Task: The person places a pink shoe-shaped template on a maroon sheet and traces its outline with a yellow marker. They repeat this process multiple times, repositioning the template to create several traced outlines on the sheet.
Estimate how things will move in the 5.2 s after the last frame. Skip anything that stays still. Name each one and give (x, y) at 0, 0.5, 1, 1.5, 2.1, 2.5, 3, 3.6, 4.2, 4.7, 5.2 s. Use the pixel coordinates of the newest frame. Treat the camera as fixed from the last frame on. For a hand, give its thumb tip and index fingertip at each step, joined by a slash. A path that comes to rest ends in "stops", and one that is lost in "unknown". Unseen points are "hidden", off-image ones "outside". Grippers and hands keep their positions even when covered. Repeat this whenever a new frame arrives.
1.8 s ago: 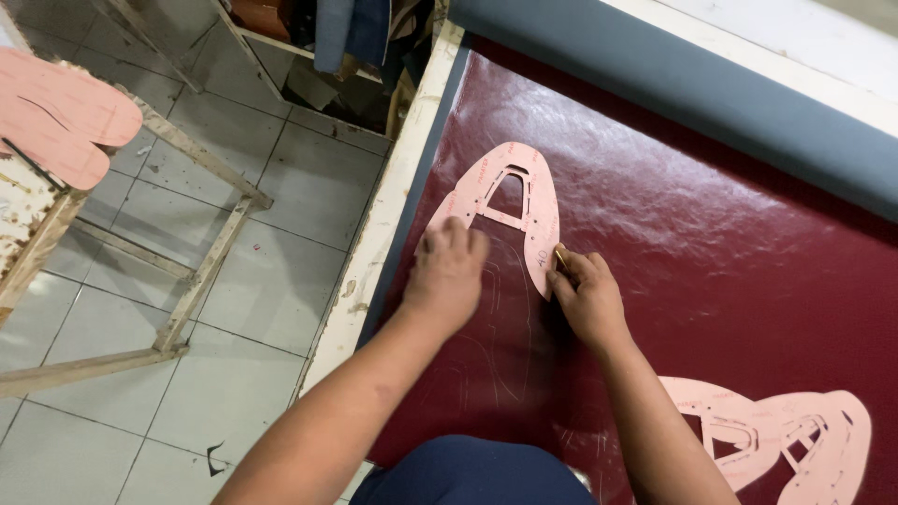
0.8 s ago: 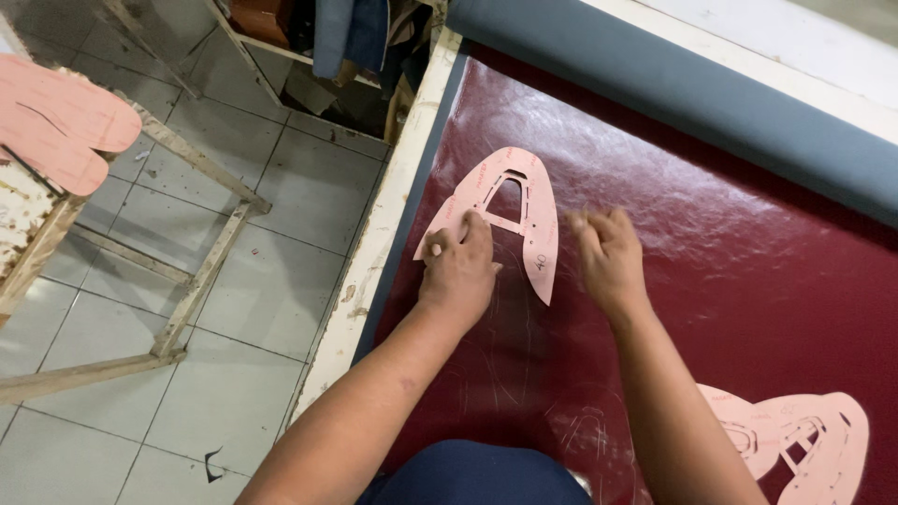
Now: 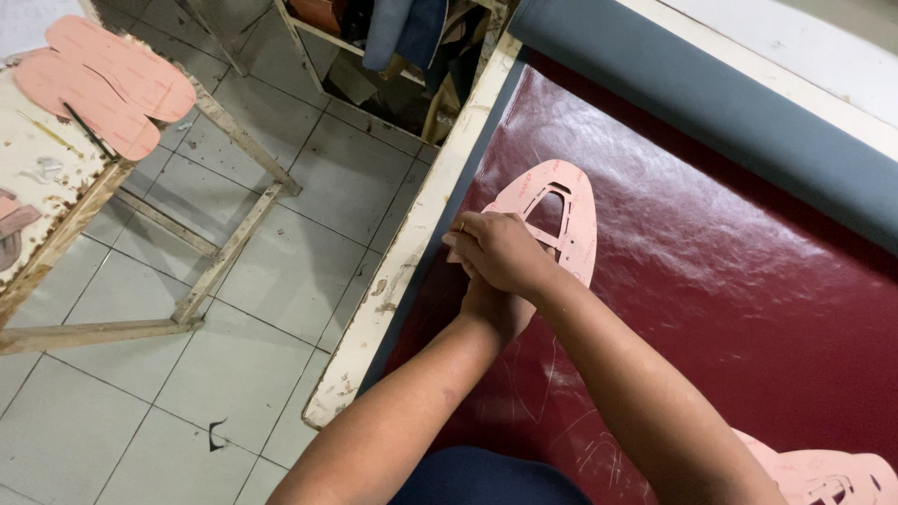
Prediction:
pink shoe-shaped template: (544, 236) (535, 232) (537, 232) (536, 233) (538, 233) (538, 234) (537, 235) (536, 235) (536, 235) (534, 233) (527, 229)
thin yellow marker: (462, 229) (518, 171) (588, 163) (594, 297) (587, 321) (570, 267) (567, 246) (569, 234) (554, 188) (542, 223) (533, 228)
left hand: (534, 286)/(535, 241) (539, 293)/(551, 251) (552, 308)/(551, 249) (550, 307)/(549, 249) (545, 306)/(531, 233) (539, 308)/(512, 226) (543, 310)/(544, 245) (542, 310)/(539, 239) (543, 309)/(538, 238) (526, 298)/(514, 236) (474, 238)/(489, 230)
right hand: (447, 237)/(450, 236) (507, 167)/(511, 165) (585, 152)/(590, 153) (601, 296)/(605, 292) (587, 323)/(591, 316) (570, 269)/(576, 262) (568, 247)/(573, 243) (570, 231)/(578, 229) (554, 184)/(559, 182) (543, 218)/(547, 218) (535, 227)/(540, 223)

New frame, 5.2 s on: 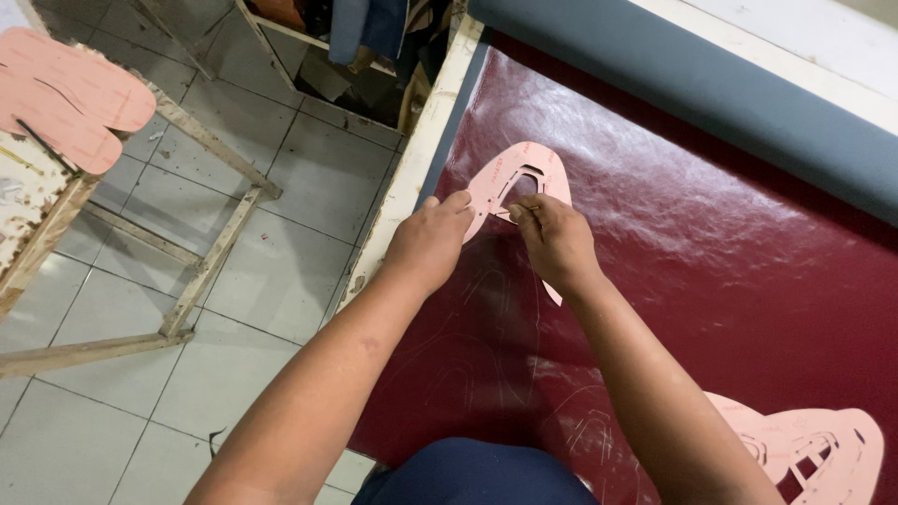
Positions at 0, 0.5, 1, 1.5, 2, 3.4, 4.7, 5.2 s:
pink shoe-shaped template: (505, 213) (502, 211) (513, 214) (513, 217) (510, 216) (517, 221) stops
thin yellow marker: (511, 212) (503, 214) (476, 239) (450, 255) (514, 185) (533, 164) (556, 197) (554, 214)
left hand: (453, 226)/(468, 217) (455, 225)/(471, 218) (454, 236)/(468, 216) (453, 233)/(467, 215) (470, 224)/(473, 221) (468, 218)/(498, 195) (478, 226)/(510, 220) (476, 225)/(508, 219)
right hand: (513, 211)/(518, 206) (504, 211)/(508, 205) (480, 245)/(482, 236) (459, 260)/(456, 251) (512, 184)/(518, 182) (531, 152)/(537, 152) (557, 191)/(564, 188) (550, 206)/(556, 202)

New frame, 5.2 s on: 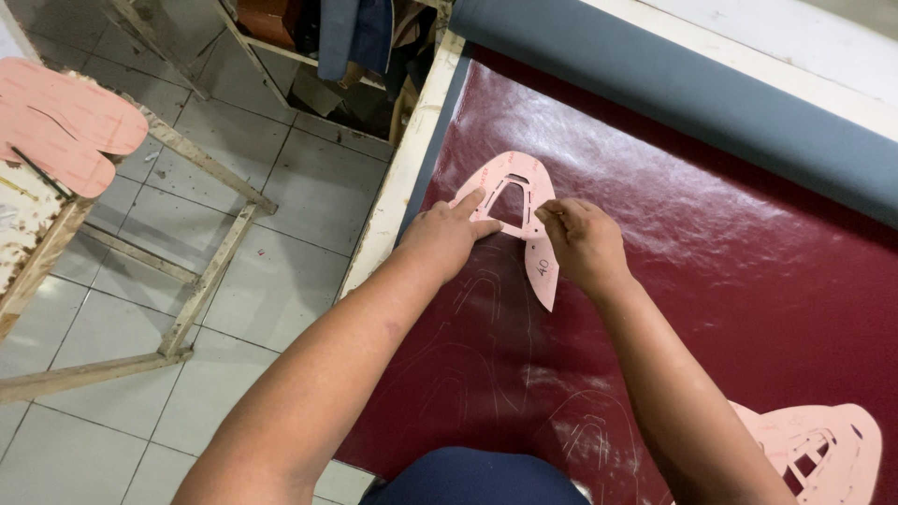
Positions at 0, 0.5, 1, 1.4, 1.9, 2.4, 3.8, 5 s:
pink shoe-shaped template: (511, 229) (511, 229) (510, 228) (506, 226) (499, 208) (496, 207) (506, 220) (498, 255)
thin yellow marker: (542, 220) (568, 220) (569, 221) (556, 246) (505, 209) (500, 210) (546, 266) (579, 261)
left hand: (466, 234)/(498, 226) (465, 232)/(499, 225) (464, 231)/(500, 226) (444, 228)/(484, 195) (449, 227)/(465, 226) (462, 227)/(457, 234) (514, 272)/(513, 258) (469, 252)/(463, 220)
right hand: (538, 212)/(544, 208) (551, 221)/(550, 221) (549, 222)/(550, 223) (542, 245)/(547, 240) (491, 209)/(491, 206) (481, 209)/(481, 206) (531, 267)/(527, 258) (558, 269)/(551, 263)

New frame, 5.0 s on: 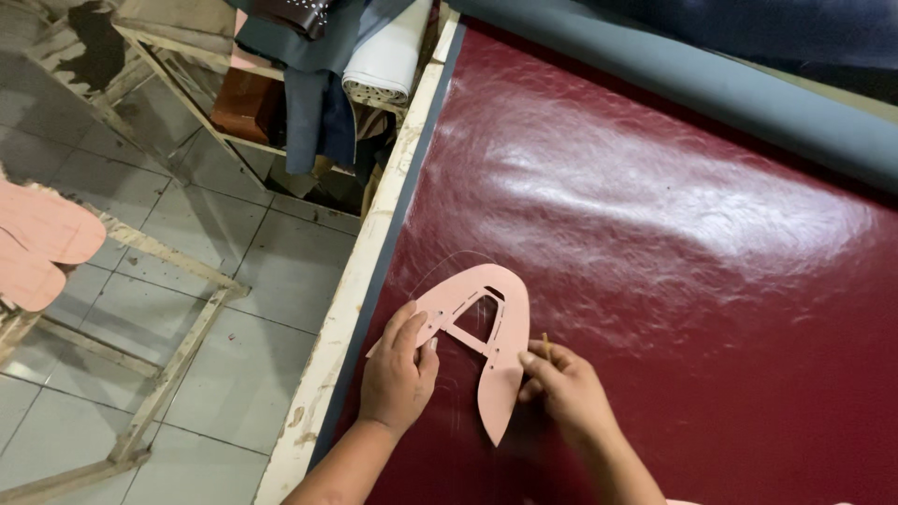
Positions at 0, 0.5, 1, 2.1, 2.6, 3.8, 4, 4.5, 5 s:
pink shoe-shaped template: (469, 338) (483, 226) (480, 229) (480, 229) (473, 255) (477, 267) stops
thin yellow marker: (546, 346) (554, 226) (604, 333) (614, 414) (523, 321) (530, 327) stops
left hand: (432, 345)/(424, 314) (409, 272)/(398, 244) (405, 288)/(396, 250) (384, 390)/(378, 361) (392, 301)/(393, 279) (388, 307)/(393, 294) (389, 307)/(394, 293) (389, 307)/(394, 294) (374, 307)/(393, 294)
right hand: (525, 357)/(519, 349) (534, 241)/(538, 233) (601, 337)/(608, 322) (613, 413)/(624, 395) (515, 325)/(528, 301) (521, 329)/(531, 311) stops

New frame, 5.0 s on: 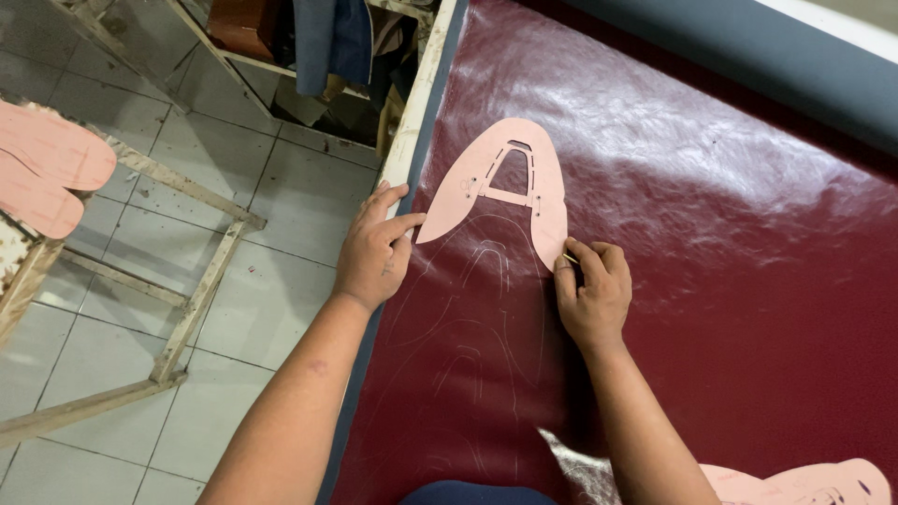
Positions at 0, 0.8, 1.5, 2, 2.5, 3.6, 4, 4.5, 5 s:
left hand: (403, 234)/(423, 221) (417, 239)/(426, 220) (417, 240)/(427, 221) (418, 237)/(427, 222) (417, 238)/(428, 222) (416, 237)/(426, 223) (416, 236)/(426, 223) (415, 243)/(433, 224) (536, 274)/(539, 217)

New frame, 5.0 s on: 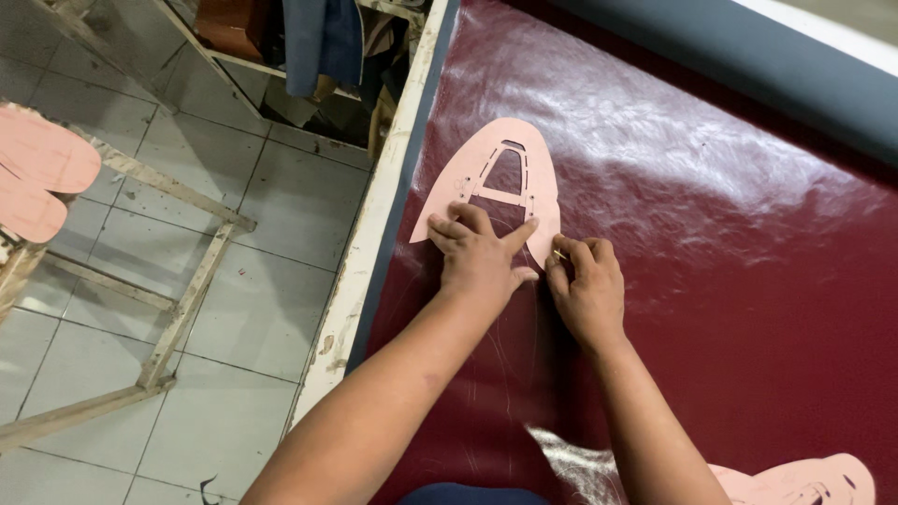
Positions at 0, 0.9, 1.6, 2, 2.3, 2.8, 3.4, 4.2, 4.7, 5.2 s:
thin yellow marker: (560, 254) (423, 200) (519, 108) (569, 181) (568, 253) (566, 281) (549, 237) (536, 239) (536, 202) (542, 188)
left hand: (528, 273)/(531, 216) (525, 263)/(524, 219) (532, 273)/(533, 218) (530, 274)/(532, 217) (529, 274)/(530, 219) (530, 274)/(530, 220) (527, 277)/(529, 223) (524, 298)/(530, 248) stops
right hand: (551, 260)/(560, 239) (410, 214)/(414, 215) (506, 93)/(513, 93) (570, 174)/(574, 173) (577, 249)/(581, 247) (576, 283)/(579, 276) (553, 236)/(560, 231) (540, 233)/(546, 229) (534, 198)/(540, 194) (531, 188)/(538, 183)

